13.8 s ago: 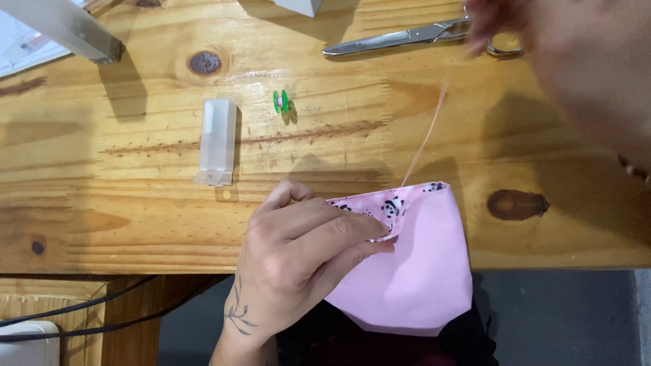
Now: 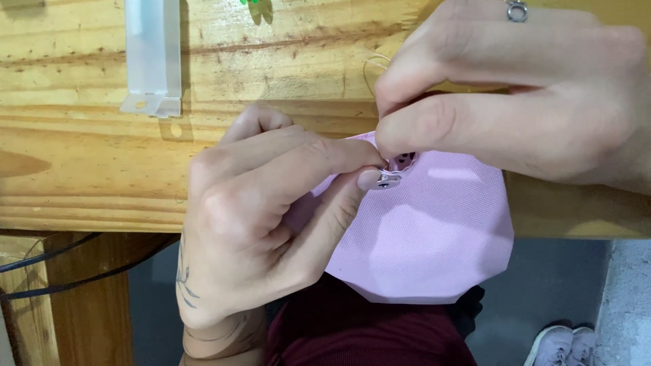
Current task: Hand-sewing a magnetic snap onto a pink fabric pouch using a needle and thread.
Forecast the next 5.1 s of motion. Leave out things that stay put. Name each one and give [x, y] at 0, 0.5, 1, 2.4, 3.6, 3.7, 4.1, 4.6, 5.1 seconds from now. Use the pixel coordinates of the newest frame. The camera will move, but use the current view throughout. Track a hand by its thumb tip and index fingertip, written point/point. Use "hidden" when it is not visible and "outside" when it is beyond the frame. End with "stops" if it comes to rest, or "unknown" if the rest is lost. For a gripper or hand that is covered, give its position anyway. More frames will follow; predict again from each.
pink fabric pouch with snap: [417, 224] [413, 228] [410, 242] [400, 221] [373, 226] stops
sewing needle with pink thread: hidden hidden [377, 166] hidden [413, 159] [412, 159] [414, 160] [408, 160] [418, 149]
left hand: [369, 167]/[376, 163] [369, 168]/[371, 161] [369, 165]/[370, 161] [333, 156]/[339, 138] [335, 156]/[334, 148] stops

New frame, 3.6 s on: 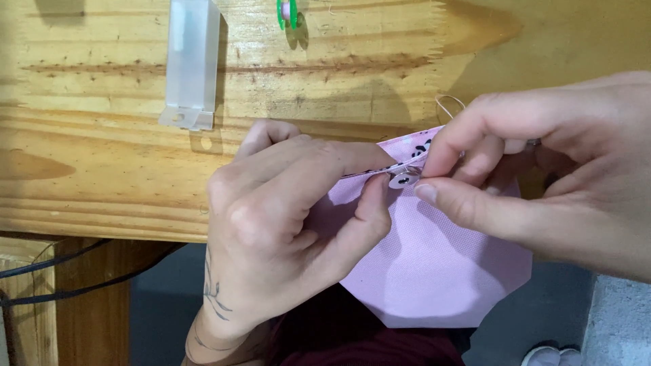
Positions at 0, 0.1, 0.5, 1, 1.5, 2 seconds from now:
right hand: [588, 194]/[589, 207] [589, 194]/[590, 207] [581, 188]/[584, 200] [564, 174]/[567, 184] [545, 152]/[549, 162] [517, 134]/[522, 141]

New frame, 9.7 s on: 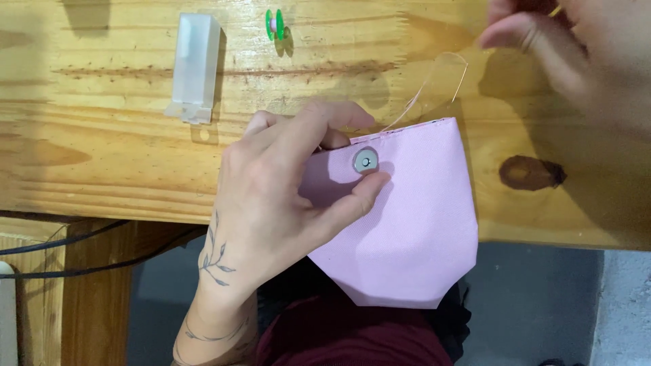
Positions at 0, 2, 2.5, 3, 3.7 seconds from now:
pink fabric pouch with snap: [392, 216] [385, 204] [382, 205] [384, 205] [393, 202]
sewing needle with pink thread: [459, 84] hidden [380, 164] [380, 161] [370, 155]
left hand: [384, 173]/[362, 132] [355, 149]/[349, 140] [356, 151]/[346, 144] [359, 153]/[347, 144] [344, 136]/[357, 142]

